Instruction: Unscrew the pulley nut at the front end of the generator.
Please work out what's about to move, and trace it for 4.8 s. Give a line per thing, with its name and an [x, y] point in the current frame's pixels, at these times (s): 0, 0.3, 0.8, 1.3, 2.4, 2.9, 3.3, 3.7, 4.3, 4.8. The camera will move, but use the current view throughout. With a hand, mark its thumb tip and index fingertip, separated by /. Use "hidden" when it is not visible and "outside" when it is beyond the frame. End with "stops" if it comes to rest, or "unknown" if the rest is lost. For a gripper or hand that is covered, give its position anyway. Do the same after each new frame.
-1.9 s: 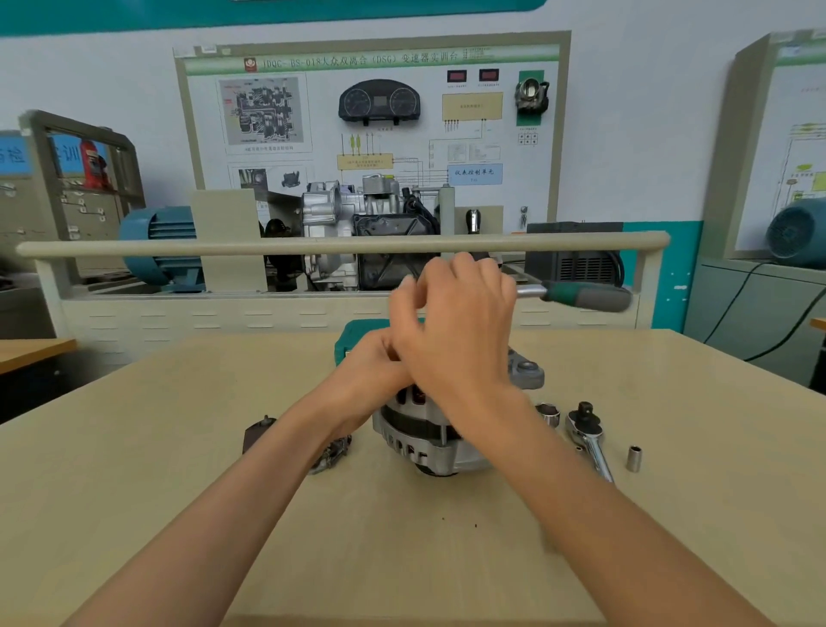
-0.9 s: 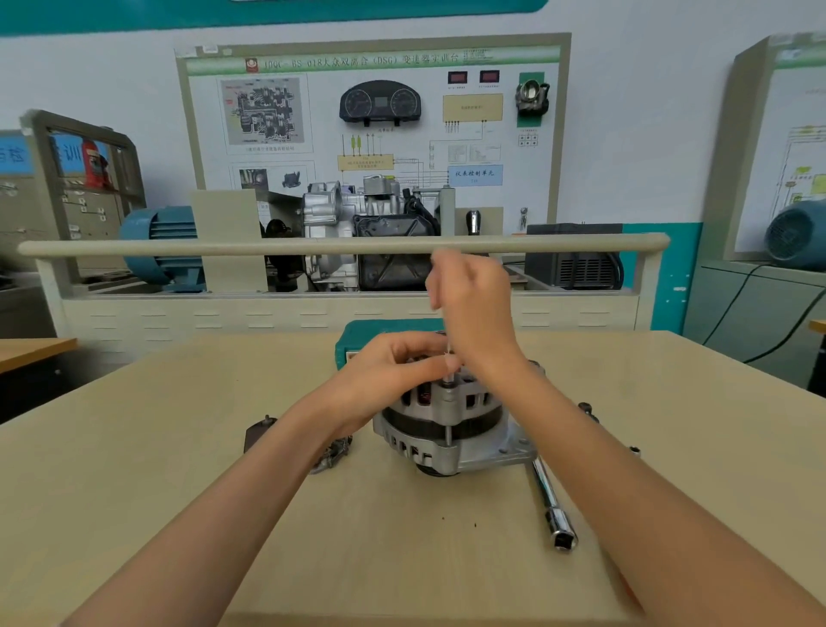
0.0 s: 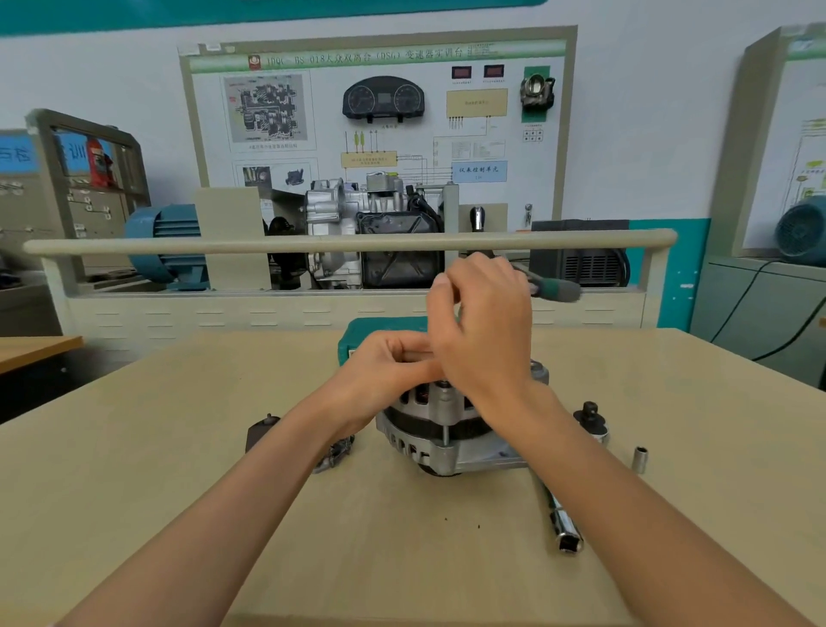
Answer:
green-handled ratchet wrench: [532, 284] [533, 275] [525, 249] [505, 262] [512, 258] [508, 265] [557, 305] [534, 276] [548, 296] [548, 284]
thin socket extension bar: hidden hidden [461, 302] hidden hidden hidden hidden [436, 309] [432, 340] [437, 339]
small chrome socket: hidden hidden [462, 375] [451, 372] hidden [448, 377] [444, 375] [439, 373] stops
long steel through bolt: [445, 432] [453, 431] [464, 429] [448, 429] [455, 429] [448, 429] [442, 431] [438, 430] stops
left hand: [458, 365]/[475, 360] [453, 363]/[465, 353] [463, 343]/[493, 350] [451, 349]/[478, 342] [455, 362]/[481, 349] [455, 361]/[474, 350] [453, 368]/[466, 360] [449, 359]/[461, 338] [457, 370]/[446, 356] [456, 369]/[448, 359]
right hand: [445, 271]/[444, 305] [427, 261]/[436, 294] [436, 237]/[439, 285] [426, 241]/[427, 289] [407, 255]/[424, 289] [411, 263]/[427, 306] [419, 274]/[416, 265] [412, 272]/[432, 285] [416, 263]/[447, 293] [419, 269]/[440, 289]

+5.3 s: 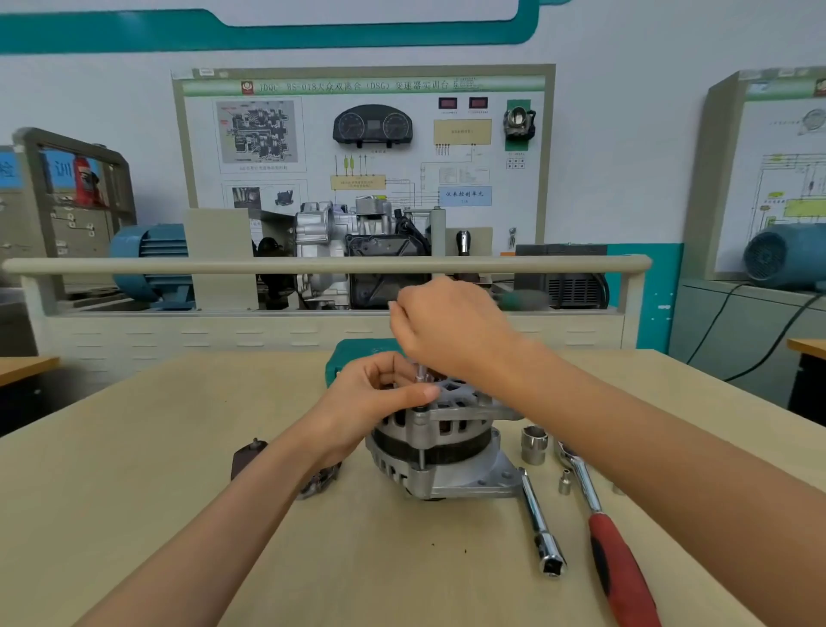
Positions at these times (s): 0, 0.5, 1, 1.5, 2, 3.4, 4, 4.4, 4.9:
green-handled ratchet wrench: [503, 301] hidden hidden hidden hidden [497, 304] [509, 302] [548, 305] [538, 308]
thin socket extension bar: [422, 368] [422, 367] [426, 365] [437, 359] [435, 362] [432, 356] [438, 370] stops
small chrome socket: [421, 399] [422, 400] [426, 399] [439, 399] [437, 399] hidden [439, 397] hidden hidden
long steel through bolt: [422, 454] [422, 455] [427, 455] [440, 456] [440, 456] [428, 455] [439, 454] [462, 454] [439, 455]
left hand: [438, 395]/[435, 384] [434, 393]/[447, 377] [434, 386]/[448, 376] [447, 393]/[460, 374] [447, 389]/[461, 375] [444, 394]/[440, 376] [444, 384]/[459, 376] [473, 382]/[461, 378] [463, 393]/[446, 382]
right hand: [391, 298]/[420, 322] [385, 299]/[410, 328] [384, 295]/[412, 328] [390, 294]/[428, 325] [381, 297]/[420, 318] [398, 309]/[423, 331] [398, 290]/[421, 317] [422, 289]/[451, 317] [409, 306]/[430, 311]

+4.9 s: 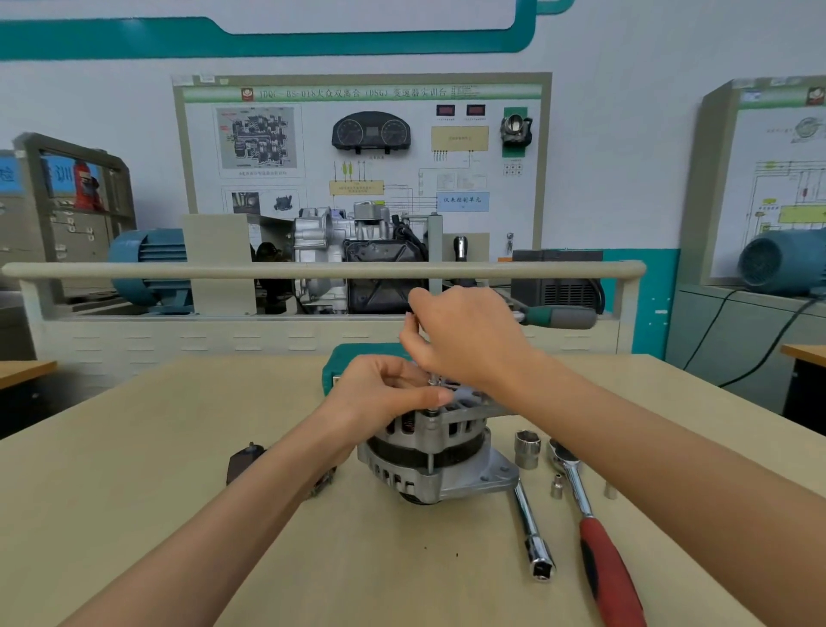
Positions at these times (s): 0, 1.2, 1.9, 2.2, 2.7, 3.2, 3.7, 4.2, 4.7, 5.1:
green-handled ratchet wrench: [527, 315] [499, 311] [502, 318] [482, 296] [498, 303] [500, 310] [506, 292] [528, 277] [529, 388] [464, 461]
thin socket extension bar: [432, 372] [408, 368] [410, 371] [407, 365] [408, 365] [409, 358] [411, 351] [426, 317] [447, 315] [427, 363]
small chrome socket: hidden [405, 402] [407, 402] [406, 401] [409, 398] [409, 391] [410, 383] [426, 350] [409, 315] [392, 339]
long steel through bolt: [430, 459] [404, 458] [407, 457] [406, 457] [410, 456] [399, 455] [408, 437] [425, 397] [387, 319] [372, 342]
left hand: [454, 398]/[437, 388] [422, 384]/[418, 376] [437, 378]/[410, 374] [417, 389]/[433, 372] [421, 373]/[431, 364] [433, 375]/[397, 379] [420, 368]/[411, 363] [430, 358]/[445, 359] [414, 314]/[399, 335] [396, 338]/[373, 357]
right hand: [401, 312]/[421, 318] [388, 303]/[394, 308] [395, 307]/[406, 322] [377, 300]/[384, 305] [380, 301]/[396, 308] [377, 304]/[395, 318] [388, 284]/[404, 294] [408, 250]/[425, 259] [415, 309]/[437, 331] [374, 351]/[389, 385]

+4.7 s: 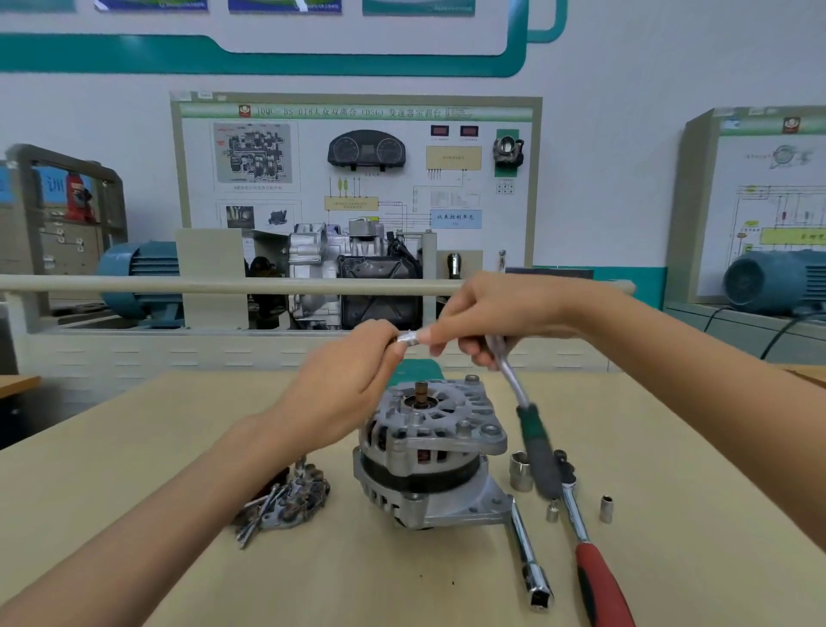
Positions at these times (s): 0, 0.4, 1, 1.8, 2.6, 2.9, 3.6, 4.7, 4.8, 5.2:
green-handled ratchet wrench: [527, 414] [462, 488] [421, 551] [444, 534] [464, 514] [463, 519] [486, 522] [458, 541] stops
thin socket extension bar: [445, 339] [426, 388] [401, 427] hidden hidden hidden hidden hidden hidden [439, 438]
small chrome socket: [408, 339] [391, 363] [363, 404] [372, 415] [369, 408] [371, 413] [410, 390] [403, 414] stops
long steel through bolt: [386, 343] [370, 367] [345, 404] hidden hidden hidden [249, 396] [262, 540] stops
left hand: [413, 339]/[397, 359] [397, 364]/[372, 381] [365, 409]/[341, 411] [331, 410]/[343, 404] [331, 414]/[335, 413] [348, 424]/[343, 421] [260, 397]/[260, 419] [313, 473]/[310, 455] [355, 435]/[369, 397] [406, 431]/[425, 395]
right hand: [414, 333]/[436, 354] [373, 376]/[388, 410] [355, 404]/[356, 445] [359, 420]/[383, 448] [356, 417]/[383, 436] [358, 415]/[389, 440] [397, 385]/[428, 425] [393, 410]/[407, 435] [392, 412]/[404, 437] [414, 435]/[410, 457]

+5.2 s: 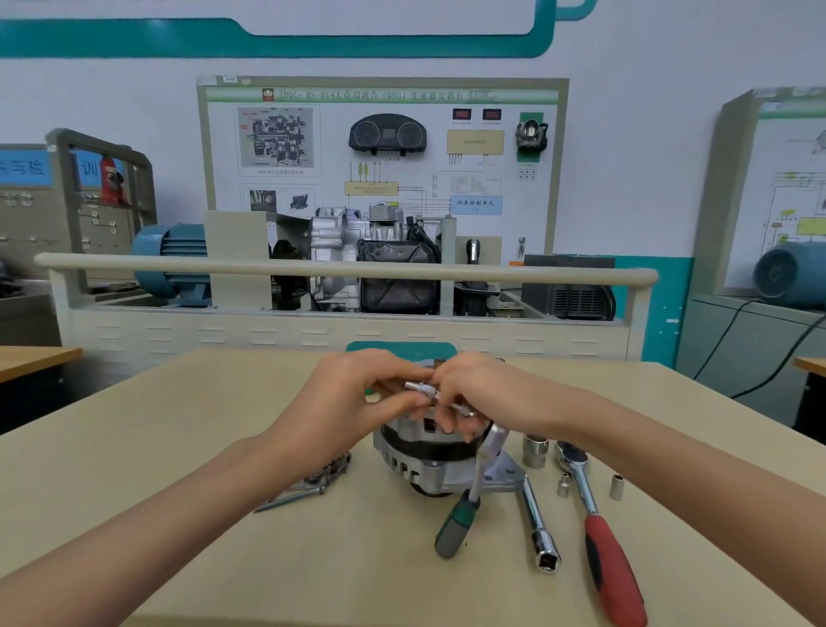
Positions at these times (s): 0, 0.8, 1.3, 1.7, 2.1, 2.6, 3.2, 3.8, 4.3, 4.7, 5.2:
green-handled ratchet wrench: [471, 495] [462, 492] [478, 498] [510, 449] [577, 454] [664, 455] [578, 505] [570, 534] stops
thin socket extension bar: [457, 407] [425, 411] [430, 396] [434, 384] [490, 374] [517, 394] [537, 500] [541, 481] [582, 500] [574, 524] [582, 525]
small chrome socket: [421, 389] [392, 404] hidden hidden hidden hidden hidden hidden hidden [564, 492] [569, 488]
left hand: [426, 400]/[445, 366] [408, 414]/[422, 395] [434, 410]/[435, 402] [439, 395]/[427, 421] [491, 382]/[479, 403] [523, 392]/[514, 420] [543, 496]/[532, 531] [548, 476]/[541, 505] [544, 478]/[559, 487] [557, 480]/[566, 452] [576, 475]/[578, 437]
right hand: [433, 404]/[429, 423] [442, 369]/[435, 390] [412, 340]/[425, 361] [438, 347]/[438, 400] [515, 357]/[500, 385] [609, 366]/[610, 382] [557, 477]/[563, 476] [532, 452]/[554, 489] [589, 483]/[585, 487] [565, 491]/[582, 492] [559, 487]/[570, 501]

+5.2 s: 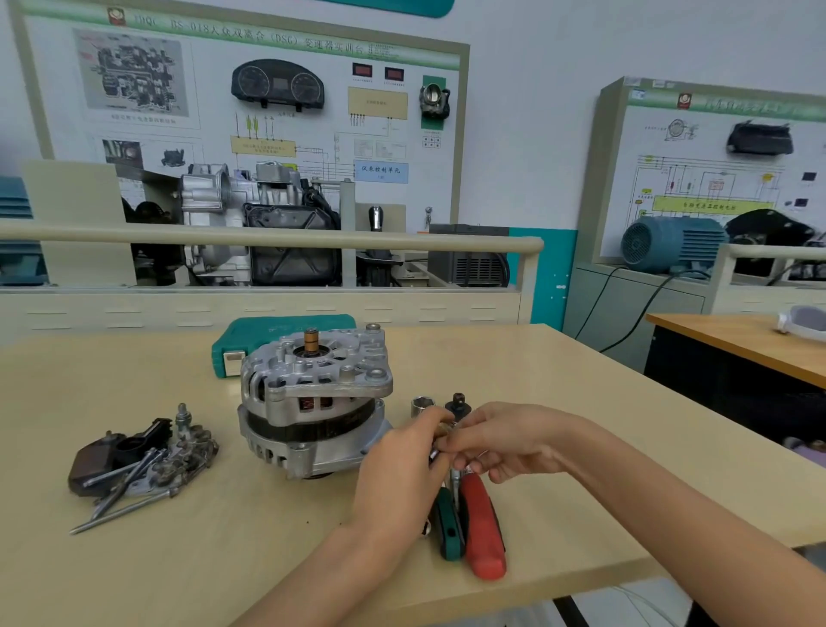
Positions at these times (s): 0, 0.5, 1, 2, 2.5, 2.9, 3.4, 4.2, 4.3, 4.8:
thick chrome extension bar: [403, 501] [403, 501] [410, 486] [392, 475] [347, 497] [285, 441] [231, 427] [253, 355] [364, 341] [411, 400]
large chrome socket: [422, 408] [422, 408] [422, 408] [422, 415] [443, 374] [383, 387] [353, 376] [384, 276] [429, 261] [451, 444]
left hand: [453, 437]/[456, 400] [446, 465]/[441, 444] [446, 476]/[428, 463] [405, 503]/[374, 509] [361, 515]/[357, 525] [315, 428]/[283, 472] [293, 411]/[263, 404] [286, 302]/[290, 283] [271, 319]/[250, 259] [199, 419]/[259, 355]
right hand: [437, 452]/[446, 464] [448, 447]/[462, 441] [444, 444]/[462, 436] [411, 402]/[424, 380] [444, 358]/[440, 371] [373, 353]/[387, 386] [365, 334]/[363, 368] [348, 266]/[329, 296] [402, 255]/[384, 275] [391, 344]/[396, 392]

